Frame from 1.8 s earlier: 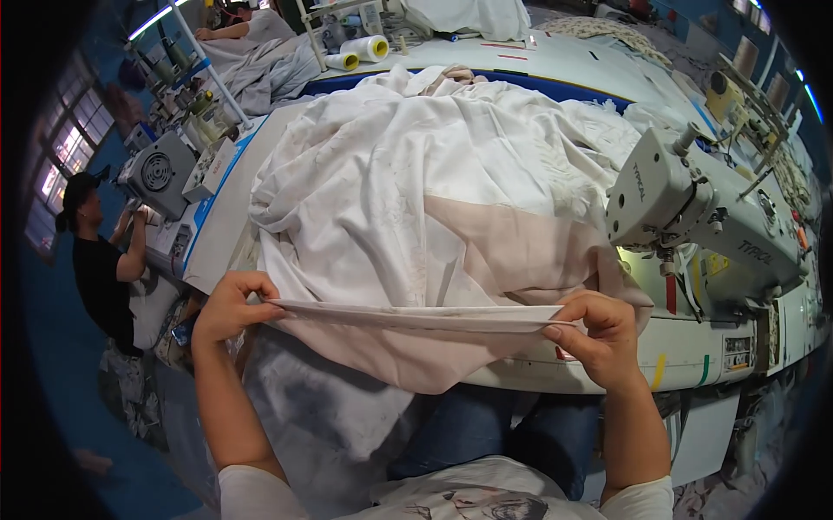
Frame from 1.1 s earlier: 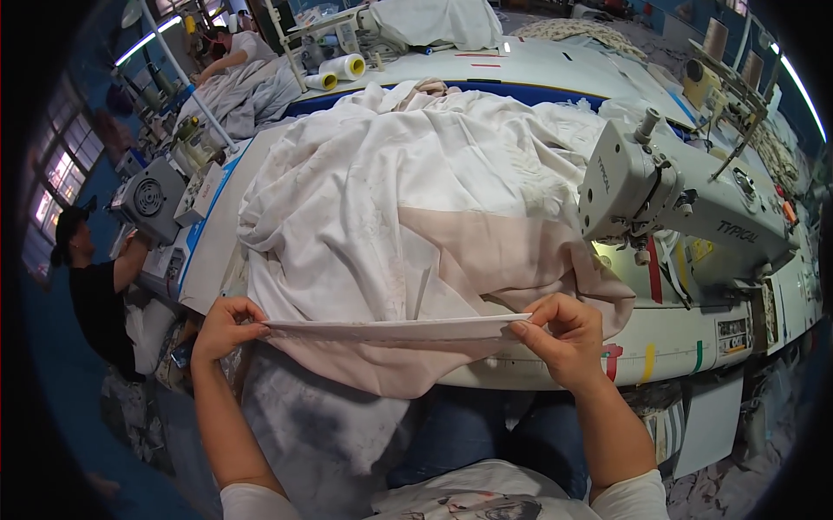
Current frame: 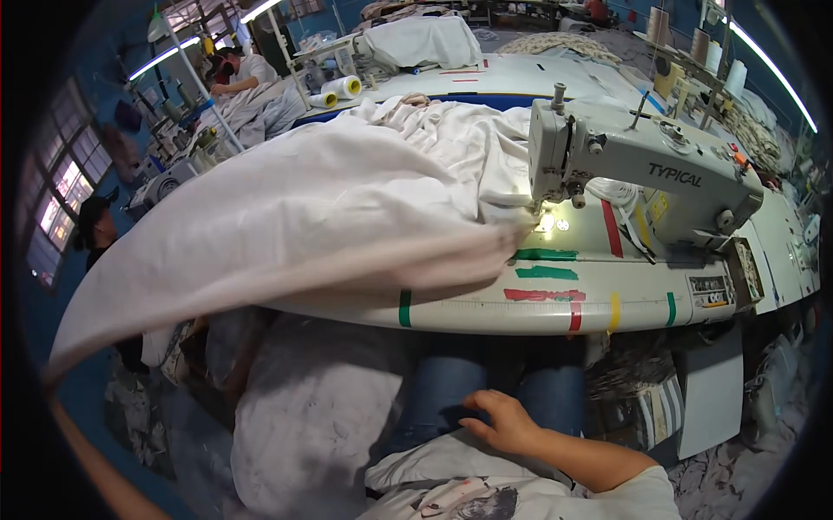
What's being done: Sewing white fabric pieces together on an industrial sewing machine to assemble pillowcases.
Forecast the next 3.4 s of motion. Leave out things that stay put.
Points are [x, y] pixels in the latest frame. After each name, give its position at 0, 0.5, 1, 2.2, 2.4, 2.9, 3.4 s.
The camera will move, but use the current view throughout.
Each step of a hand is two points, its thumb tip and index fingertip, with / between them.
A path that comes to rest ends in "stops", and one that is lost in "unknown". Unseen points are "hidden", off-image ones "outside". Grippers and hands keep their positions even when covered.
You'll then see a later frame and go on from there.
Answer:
large white and pink fabric cover: hidden [334, 228] [329, 275] [374, 280] [403, 237] [428, 213] [444, 177]
right hand: [466, 422]/[469, 404] [305, 288]/[298, 252] [433, 319]/[426, 307] [508, 394]/[499, 387] [539, 396]/[531, 389] [534, 392]/[530, 380] [536, 322]/[533, 315]

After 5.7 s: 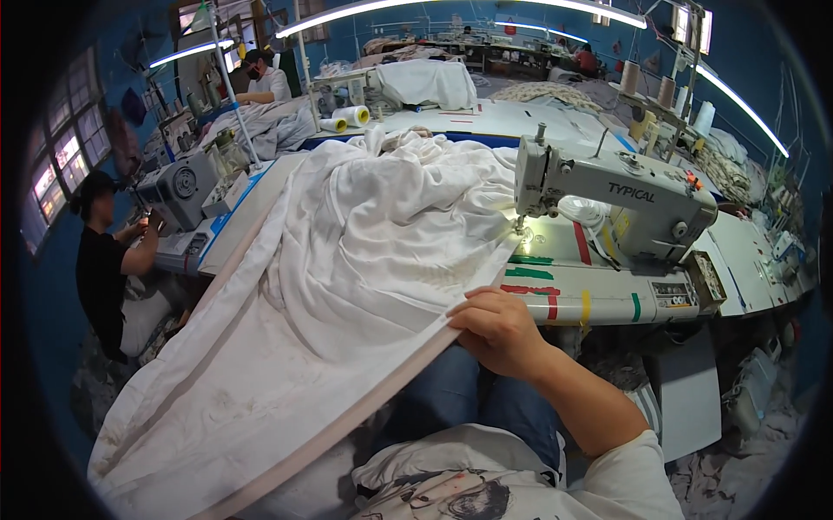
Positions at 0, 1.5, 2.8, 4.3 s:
large white and pink fabric cover: [358, 279] [450, 213] [411, 196] [434, 212]
left hand: [108, 447]/[86, 429] [422, 211]/[420, 213] [178, 243]/[196, 215] [458, 265]/[460, 260]
right hand: [465, 335]/[459, 327] [532, 335]/[526, 330] [526, 281]/[526, 253] [516, 361]/[521, 356]

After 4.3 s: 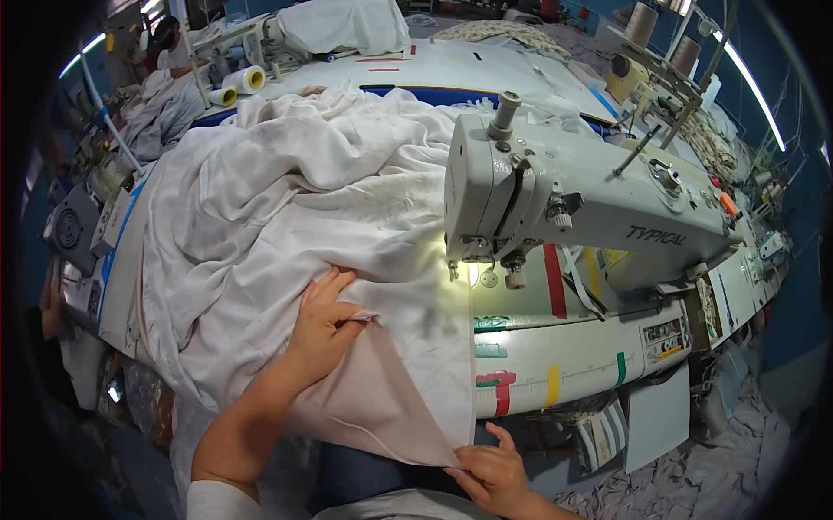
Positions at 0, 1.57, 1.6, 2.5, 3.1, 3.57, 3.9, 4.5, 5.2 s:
large white and pink fabric cover: [312, 247] [263, 265] [261, 273] [303, 319] [295, 275] [313, 231] [322, 206] [332, 260] [296, 238]
left hand: [360, 324]/[363, 314] [394, 421]/[405, 413] [398, 430]/[408, 422] [333, 461]/[333, 440] [433, 240]/[436, 213] [440, 197]/[443, 190] [444, 169]/[444, 157] [333, 359]/[337, 302] [407, 251]/[415, 227]
right hand: [447, 470]/[454, 466] [418, 433]/[425, 412] [419, 438]/[424, 423] [461, 507]/[460, 508] [461, 512]/[457, 507] [469, 478]/[463, 476] [469, 448]/[465, 442] [467, 428]/[461, 410] [470, 422]/[463, 410]

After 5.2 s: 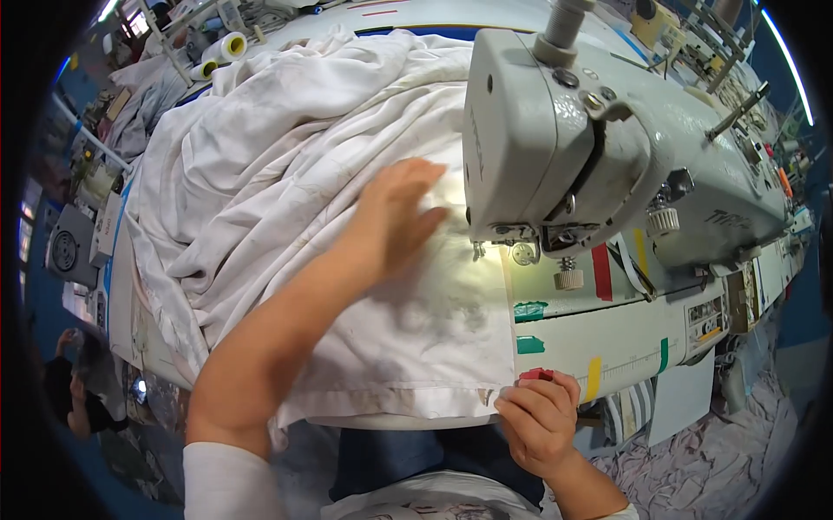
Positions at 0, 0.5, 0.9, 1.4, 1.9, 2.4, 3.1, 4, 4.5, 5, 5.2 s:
large white and pink fabric cover: [299, 214] [318, 171] [312, 147] [313, 168] [303, 174] [269, 180] [321, 185] [316, 186] [321, 179] [327, 177] [330, 177]
short white ribbon strip: hidden hidden hidden hidden hidden hidden [411, 297] [449, 197] [432, 261] [433, 229] [433, 228]
left hand: [435, 218]/[444, 189] [467, 171]/[484, 157] [460, 147]/[473, 131] [428, 319]/[443, 295] [456, 350]/[471, 306] [451, 352]/[466, 313] [466, 355]/[479, 312] [464, 373]/[474, 316] [466, 375]/[473, 314] [463, 378]/[479, 306] [464, 378]/[480, 306]
right hand: [507, 415]/[501, 405] [504, 382]/[493, 369] [503, 356]/[489, 328] [506, 333]/[489, 310] [592, 293]/[595, 282] [600, 212]/[605, 206] [431, 359]/[422, 325] [519, 299]/[518, 287] [526, 292]/[525, 279] [547, 313]/[533, 282] [542, 322]/[526, 293]

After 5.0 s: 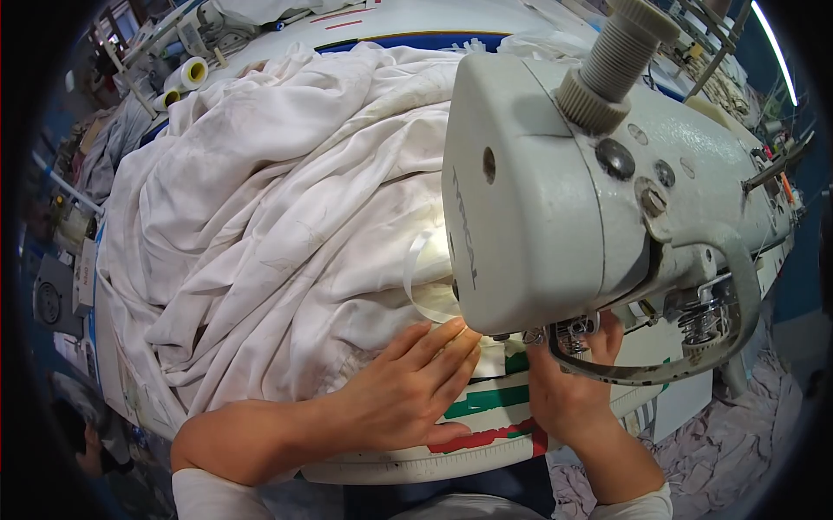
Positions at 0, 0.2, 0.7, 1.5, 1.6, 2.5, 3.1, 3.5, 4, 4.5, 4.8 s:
short white ribbon strip: [411, 276] [411, 274] [368, 286] hidden hidden [354, 287] [356, 286] [357, 285] [365, 291] [362, 290] [357, 288]
left hand: [461, 432]/[470, 357] [461, 431]/[471, 357] [462, 428]/[465, 355] [461, 421]/[464, 347] [459, 414]/[462, 340] [455, 399]/[457, 316] unknown
right hand: [544, 357]/[527, 328] [538, 364]/[520, 337] [517, 367]/[524, 333] [515, 364]/[527, 333] [511, 354]/[520, 324] [526, 345]/[528, 321] [558, 319]/[552, 294] [567, 318]/[588, 274] [557, 315]/[583, 277] [564, 320]/[565, 288] [564, 325]/[564, 289]

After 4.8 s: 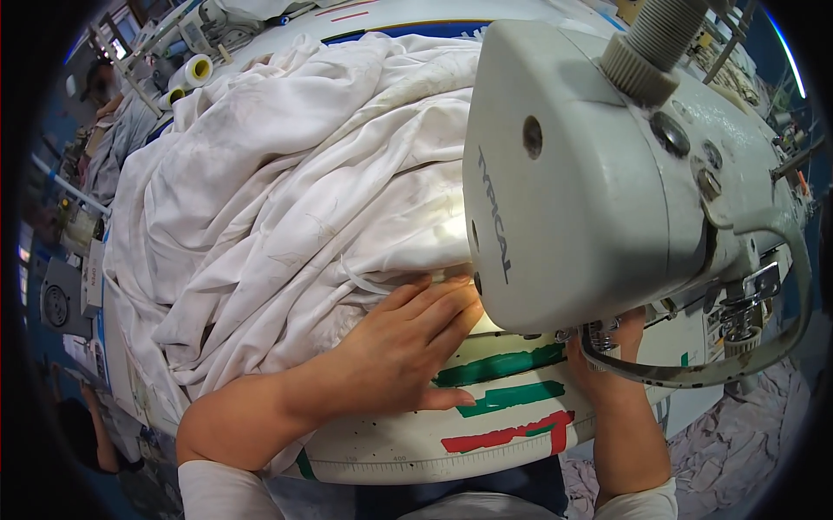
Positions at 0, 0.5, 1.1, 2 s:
large white and pink fabric cover: [293, 208] [289, 207] [274, 224] [281, 285]
short white ribbon strip: [367, 285] [363, 284] [386, 313] [386, 313]
left hand: [464, 400]/[472, 311] [462, 394]/[468, 309] [276, 395]/[286, 377] [423, 331]/[413, 303]
right hand: [580, 320]/[580, 283] [580, 316]/[568, 291] [531, 346]/[534, 321] [502, 498]/[493, 491]

